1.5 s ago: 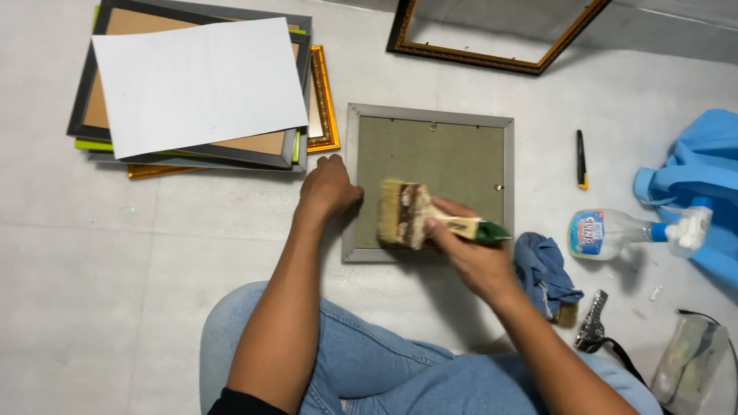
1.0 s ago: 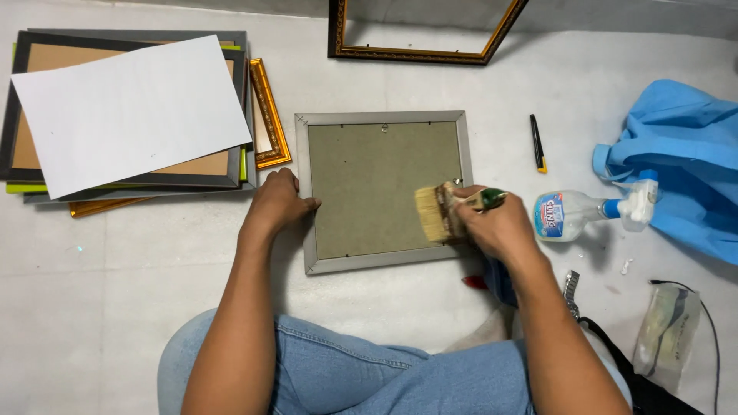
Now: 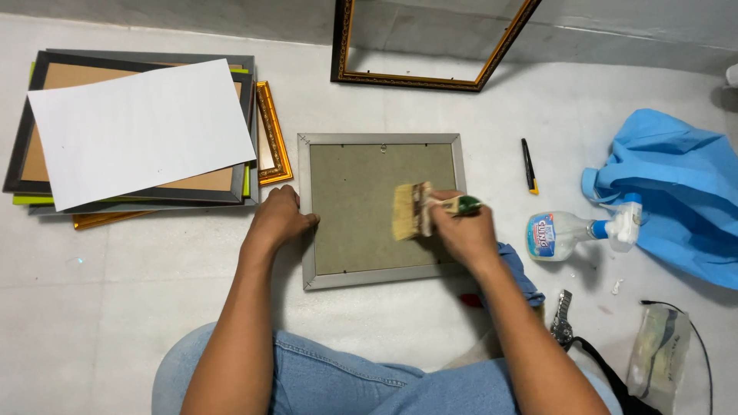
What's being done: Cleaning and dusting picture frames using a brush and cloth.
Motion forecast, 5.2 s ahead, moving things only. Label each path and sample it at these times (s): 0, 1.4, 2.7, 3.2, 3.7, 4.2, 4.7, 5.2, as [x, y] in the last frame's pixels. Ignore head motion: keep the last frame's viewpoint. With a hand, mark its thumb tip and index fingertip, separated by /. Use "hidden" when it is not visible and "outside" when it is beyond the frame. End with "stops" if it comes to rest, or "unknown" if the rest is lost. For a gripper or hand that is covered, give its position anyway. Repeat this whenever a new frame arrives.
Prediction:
wide paintbrush with green-tipped handle: [429, 209] [472, 183] [446, 151] [406, 152] [458, 174] [471, 246] [332, 277] [468, 255]
right hand: [430, 213]/[430, 200] [480, 181]/[484, 170] [461, 148]/[456, 140] [416, 144]/[421, 143] [468, 177]/[459, 167] [480, 245]/[475, 235] [344, 290]/[330, 279] [480, 264]/[472, 254]

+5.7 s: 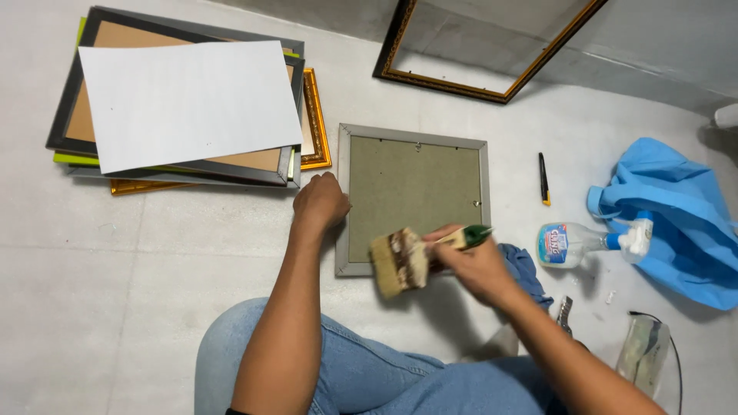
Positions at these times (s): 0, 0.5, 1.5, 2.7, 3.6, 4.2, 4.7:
wide paintbrush with green-tipped handle: [420, 255] [385, 120] [552, 275] [541, 287] stops
gold picture frame with grey-green backing: [414, 202] [411, 200] [426, 201] [424, 204] [507, 187] [463, 272] [415, 268]
left hand: [342, 201]/[330, 191] [337, 194]/[330, 194] [372, 187]/[351, 199] [355, 172]/[344, 176] [384, 163]/[384, 161] [377, 147]/[390, 166] [388, 149]/[393, 155]
right hand: [429, 253]/[423, 242] [388, 119]/[384, 120] [531, 244]/[531, 238] [493, 234]/[506, 227] [637, 212]/[612, 207] [540, 403]/[553, 383] [502, 410]/[413, 334]

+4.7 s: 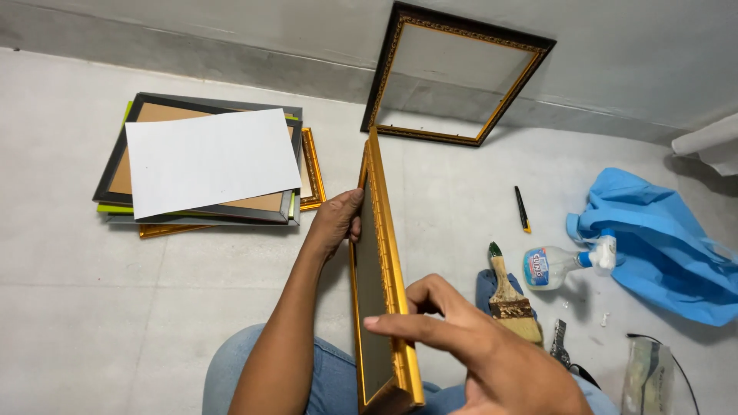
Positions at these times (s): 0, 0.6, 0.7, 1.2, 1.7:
gold picture frame with grey-green backing: [381, 282] [390, 289] [401, 287] [488, 204] [461, 114]
left hand: [360, 190]/[370, 196] [376, 204]/[379, 200] [377, 205]/[387, 198] [335, 183]/[341, 191] [364, 200]/[352, 203]
right hand: [435, 380]/[364, 324] [433, 317]/[400, 321] [466, 323]/[426, 330] [558, 195]/[542, 165] [460, 92]/[455, 73]

